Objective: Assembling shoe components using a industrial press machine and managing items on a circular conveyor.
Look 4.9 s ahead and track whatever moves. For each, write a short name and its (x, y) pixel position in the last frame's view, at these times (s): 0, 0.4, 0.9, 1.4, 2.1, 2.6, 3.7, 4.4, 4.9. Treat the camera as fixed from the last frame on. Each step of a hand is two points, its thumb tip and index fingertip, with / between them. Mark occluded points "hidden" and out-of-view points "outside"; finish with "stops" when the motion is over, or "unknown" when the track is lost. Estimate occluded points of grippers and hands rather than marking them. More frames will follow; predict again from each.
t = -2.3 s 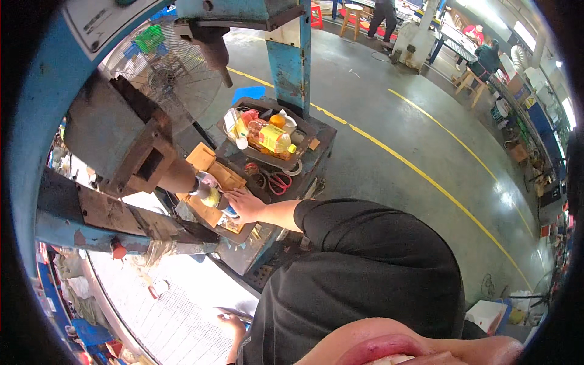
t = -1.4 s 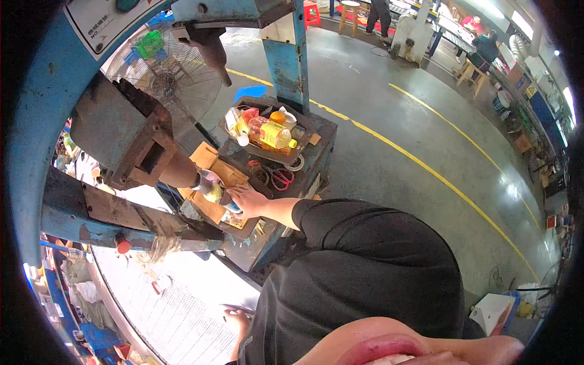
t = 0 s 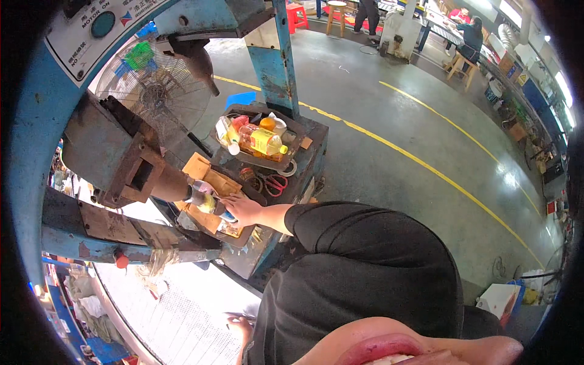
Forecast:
grey shoe last with blue top: (222, 211) (222, 212) (222, 210) (222, 210) (223, 211) (223, 210) (221, 217) (217, 191) (215, 192)
pink slipper with bow: (203, 189) (203, 190) (205, 189) (203, 189) (205, 190) (204, 190) (206, 202) (207, 167) (209, 167)
left hand: (241, 319)/(234, 318) (241, 319)/(235, 318) (242, 319)/(236, 318) (242, 320)/(237, 319) (241, 320)/(237, 319) (242, 320)/(236, 319) (241, 318)/(235, 319) (241, 310)/(235, 307) (250, 339)/(243, 345)
right hand: (232, 224)/(222, 200) (232, 225)/(222, 201) (233, 225)/(223, 201) (232, 224)/(222, 201) (232, 225)/(223, 200) (232, 225)/(222, 201) (232, 224)/(229, 204) (233, 198)/(236, 171) (229, 197)/(238, 176)

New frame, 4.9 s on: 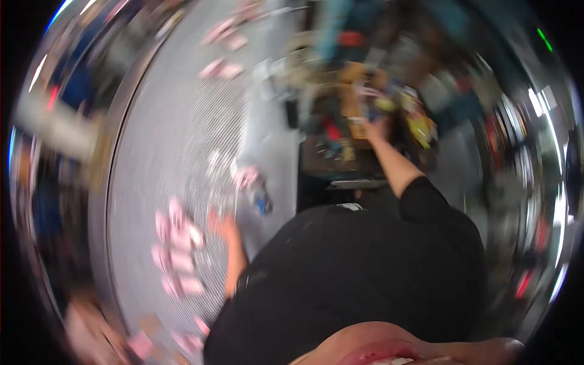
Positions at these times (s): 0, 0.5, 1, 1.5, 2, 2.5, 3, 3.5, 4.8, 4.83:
grey shoe last with blue top: (370, 107) (367, 109) (360, 126) (308, 151) (345, 159) (365, 112) (360, 110) (371, 112) (326, 157) (317, 160)
pink slipper with bow: (367, 92) (355, 94) (346, 108) (260, 124) (224, 91) stops
pink slipper with bow: (166, 230) (166, 230) (157, 207) (267, 157) (339, 139) (366, 95) (358, 94) (367, 95) (314, 140) (306, 140)
pink slipper with bow: (183, 223) (183, 223) (183, 223) (183, 223) (183, 223) (183, 223) (193, 178) (203, 178) (288, 188) (292, 184)
left hand: (229, 208)/(215, 206) (191, 220)/(176, 219) (170, 215)/(170, 211) (260, 173)/(264, 162) (326, 161)/(330, 160) (336, 190)/(335, 175) (198, 177)/(183, 175) (217, 200)/(201, 201) (291, 197)/(301, 184) (293, 196)/(304, 185)
right hand: (364, 120)/(383, 119) (358, 120)/(372, 116) (349, 145)/(365, 135) (291, 179)/(297, 152) (330, 185)/(330, 161) (357, 132)/(367, 115) (354, 128)/(366, 122) (320, 179)/(329, 153) (324, 173)/(334, 151) (316, 177)/(323, 155)

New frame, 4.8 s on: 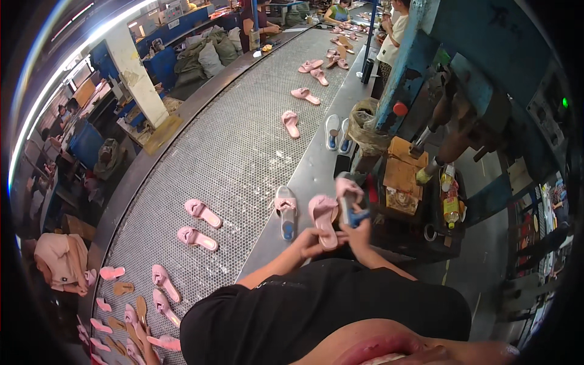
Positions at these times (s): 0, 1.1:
grey shoe last with blue top: (351, 204) (408, 199)
pink slipper with bow: (348, 189) (269, 133)
pink slipper with bow: (323, 219) (398, 191)
left hand: (320, 232)/(332, 227) (335, 203)/(333, 200)
right hand: (345, 226)/(358, 208) (389, 219)/(402, 207)

